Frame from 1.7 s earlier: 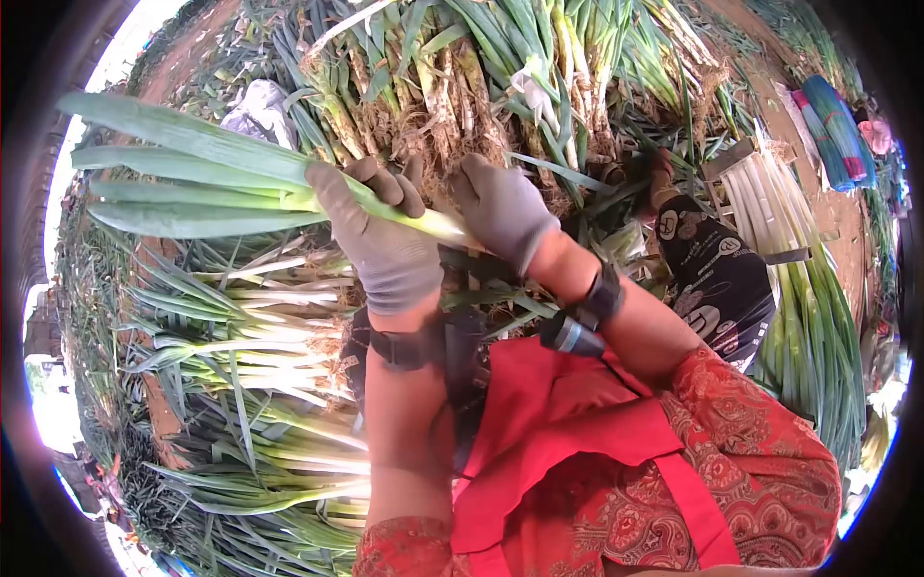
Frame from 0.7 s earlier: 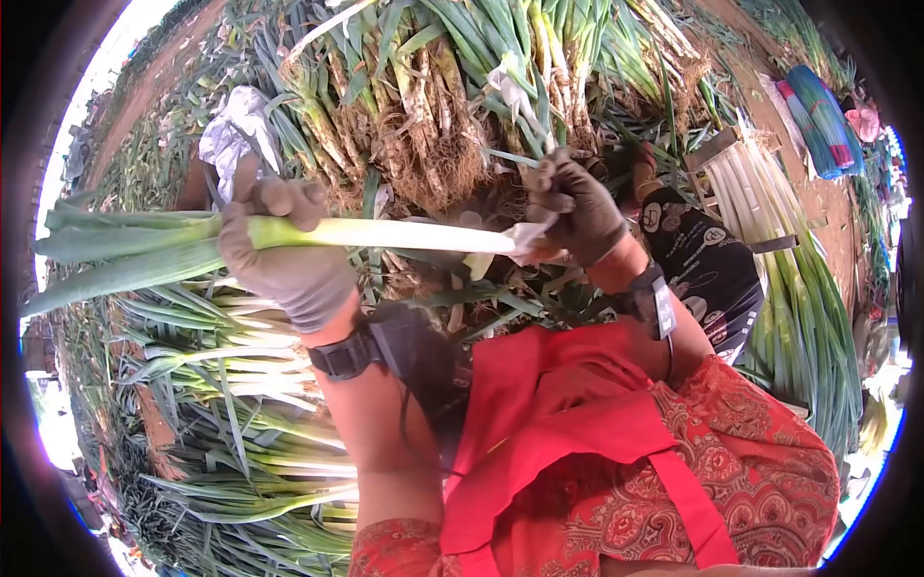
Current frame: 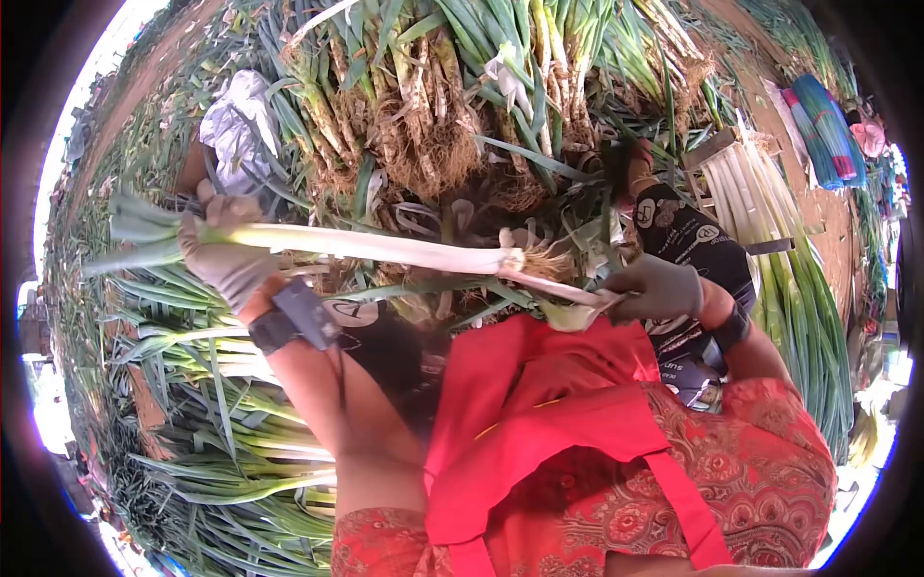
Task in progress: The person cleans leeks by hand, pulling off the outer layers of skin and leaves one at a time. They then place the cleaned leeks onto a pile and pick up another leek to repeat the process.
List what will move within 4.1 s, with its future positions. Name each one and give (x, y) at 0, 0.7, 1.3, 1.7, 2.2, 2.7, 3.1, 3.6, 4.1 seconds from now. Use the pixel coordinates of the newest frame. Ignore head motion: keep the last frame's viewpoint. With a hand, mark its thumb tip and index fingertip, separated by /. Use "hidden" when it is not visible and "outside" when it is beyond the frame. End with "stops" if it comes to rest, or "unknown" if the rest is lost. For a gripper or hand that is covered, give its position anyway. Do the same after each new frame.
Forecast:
leek: (296, 238) (290, 217) (282, 237) (254, 313) (285, 382) (303, 389) (304, 388) (309, 379) (294, 359)
left hand: (188, 213)/(205, 184) (186, 206)/(213, 182) (190, 229)/(215, 224) (225, 328)/(210, 287) (289, 373)/(260, 359) (305, 392)/(269, 371) (305, 393)/(267, 371) (297, 398)/(261, 373) (268, 367)/(248, 345)
right hand: (617, 328)/(596, 300) (537, 285)/(519, 266) (483, 247)/(476, 180) (486, 191)/(477, 207) (349, 266)/(340, 235) (409, 296)/(400, 288) (409, 290)/(410, 280) (580, 145)/(576, 149) (433, 277)/(423, 265)

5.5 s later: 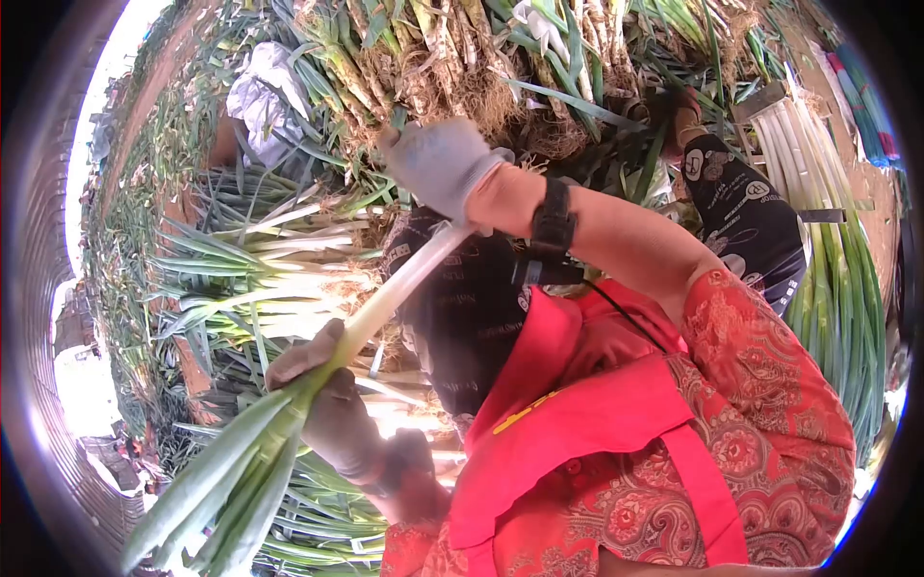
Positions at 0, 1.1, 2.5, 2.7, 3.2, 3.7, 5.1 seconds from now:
leek: (344, 346) (363, 349) (340, 340) (333, 337) (330, 339) (292, 320) (259, 297)
left hand: (338, 372)/(315, 354) (351, 394)/(317, 374) (308, 384)/(282, 373) (304, 375)/(278, 349) (299, 364)/(277, 348) (244, 346)/(241, 326) (302, 297)/(303, 292)
right hand: (399, 179)/(406, 144) (591, 132)/(594, 125) (530, 219)/(515, 195) (510, 239)/(507, 229) (512, 249)/(517, 239) (484, 241)/(474, 206) (368, 114)/(383, 83)

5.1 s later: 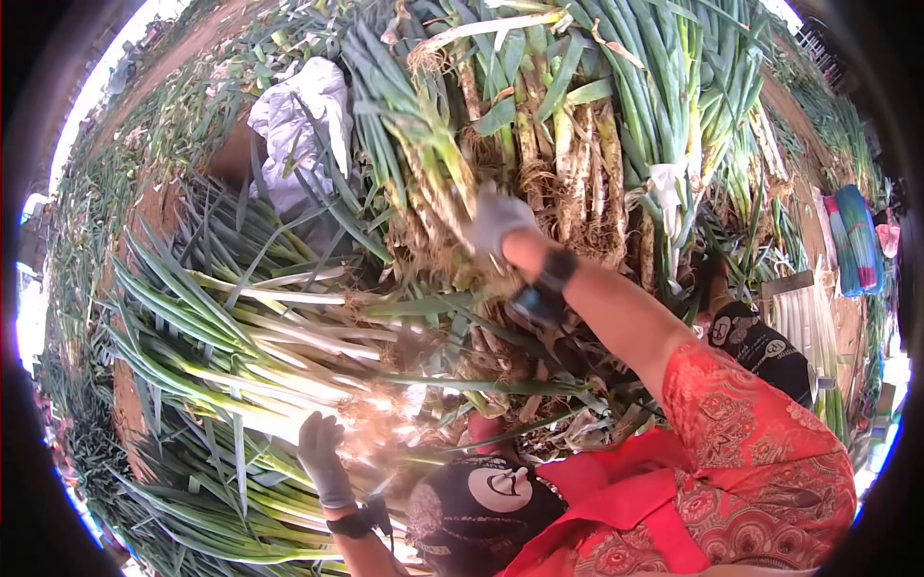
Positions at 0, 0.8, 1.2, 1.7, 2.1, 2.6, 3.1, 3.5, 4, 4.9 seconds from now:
leek: (450, 166) (484, 200) (483, 201) (513, 197) (546, 273) (531, 286) (529, 290) (547, 295) (563, 298) (339, 250)
left hand: (323, 423)/(319, 413) (582, 515)/(581, 475) (767, 439)/(774, 434) (728, 411)/(708, 419) (708, 398)/(709, 393) (664, 363)/(656, 356) (695, 391)/(693, 382) (714, 441)/(709, 402) (742, 435)/(730, 398) (261, 325)/(362, 306)
right hand: (474, 230)/(494, 193) (698, 440)/(709, 413) (758, 455)/(737, 429) (765, 438)/(754, 427) (738, 435)/(726, 391) (704, 439)/(711, 429) (743, 431)/(739, 406) (708, 447)/(695, 441) (719, 453)/(701, 440) (757, 506)/(754, 488)

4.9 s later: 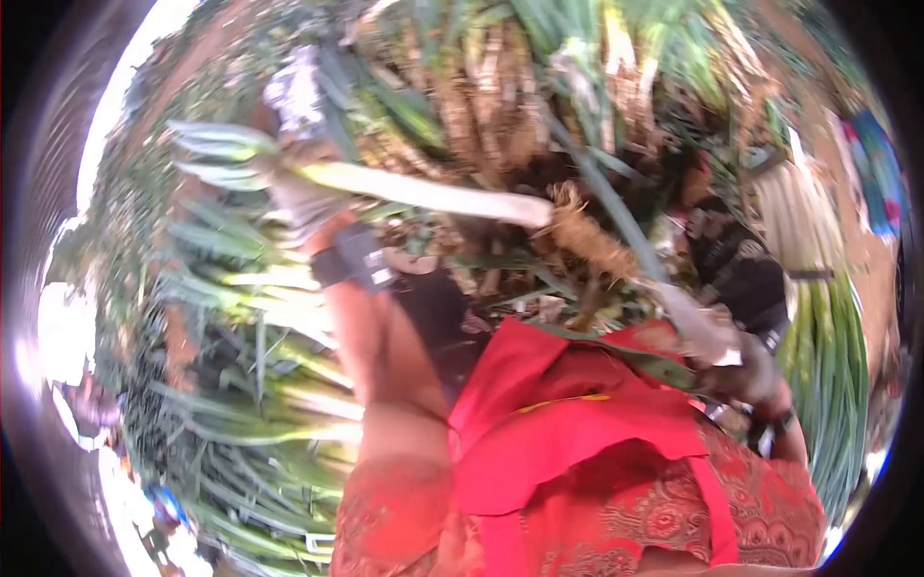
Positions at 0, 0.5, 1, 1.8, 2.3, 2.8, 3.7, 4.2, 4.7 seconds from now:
leek: (339, 176) (217, 223) (253, 276) (269, 298) (269, 298) hidden hidden hidden hidden
leek: hidden hidden hidden hidden (378, 124) (383, 125) (458, 8) (445, 34) (409, 97)
left hand: (245, 165)/(283, 144) (172, 240)/(208, 217) (191, 265)/(219, 247) (269, 466)/(282, 477) (299, 449)/(291, 474) (246, 306)/(248, 300) (550, 237)/(553, 254) (458, 66)/(466, 78) (421, 133)/(427, 137)
right hand: (699, 377)/(691, 349) (752, 245)/(744, 225) (554, 271)/(555, 249) (534, 275)/(533, 264) (400, 153)/(413, 148) (412, 169)/(423, 154) (635, 201)/(622, 217) (616, 212)/(639, 198) (576, 254)/(588, 218)

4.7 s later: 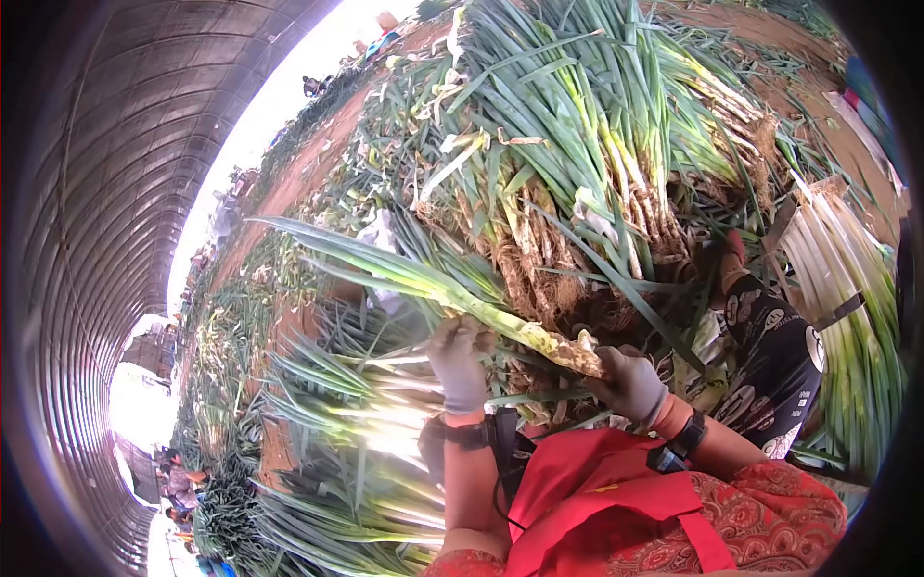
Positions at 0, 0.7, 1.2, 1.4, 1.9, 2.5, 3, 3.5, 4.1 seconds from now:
leek: (455, 297) (477, 308) (482, 256) (462, 272) (483, 243) (475, 264) (495, 253) (457, 299) (455, 328)
left hand: (467, 322)/(472, 322) (560, 338)/(548, 345) (488, 309)/(504, 313) (482, 294)/(502, 302) (549, 351)/(558, 359) (493, 290)/(482, 283) (596, 418)/(596, 425) (450, 278)/(463, 271) (403, 284)/(433, 278)
right hand: (591, 386)/(598, 357) (582, 385)/(591, 365) (603, 361)/(586, 355) (591, 363)/(574, 362) (608, 357)/(591, 360) (586, 382)/(580, 386) (620, 352)/(599, 359) (617, 344)/(631, 350) (571, 383)/(567, 419)

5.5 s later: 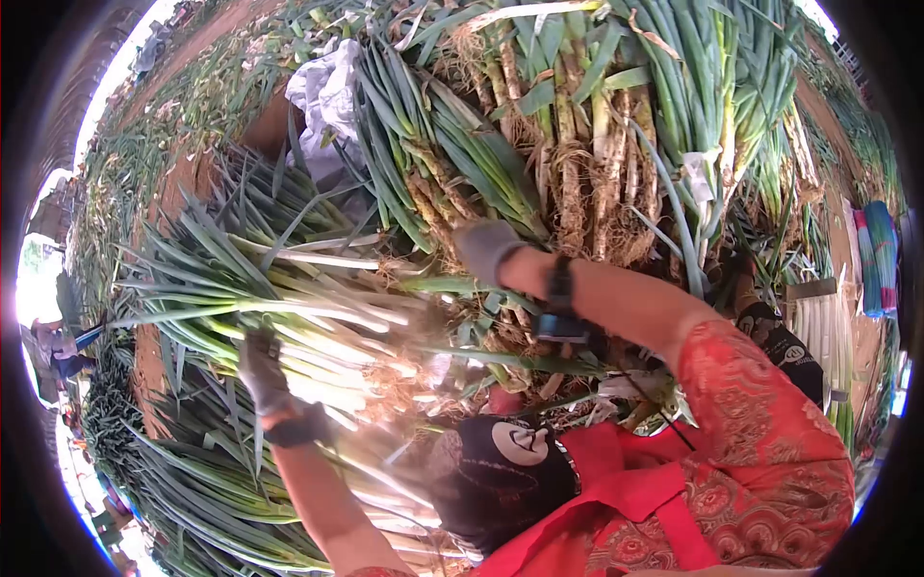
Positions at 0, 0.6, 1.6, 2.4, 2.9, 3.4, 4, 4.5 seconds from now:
leek: (433, 188) (508, 185) (868, 265) (874, 258) (851, 252) (836, 276) (842, 283) (843, 279)
left hand: (243, 329)/(255, 328) (324, 338)/(335, 327) (873, 318)/(857, 296) (874, 312)/(871, 303) (851, 285)/(848, 271) (811, 371)/(814, 389) (826, 355)/(818, 347) (775, 389)/(763, 360)
right hand: (463, 249)/(465, 232) (600, 261)/(597, 234) (825, 401)/(844, 370) (807, 410)/(805, 385) (786, 412)/(784, 388) (793, 380)/(785, 383) (789, 411)/(792, 395) (802, 413)/(814, 387)

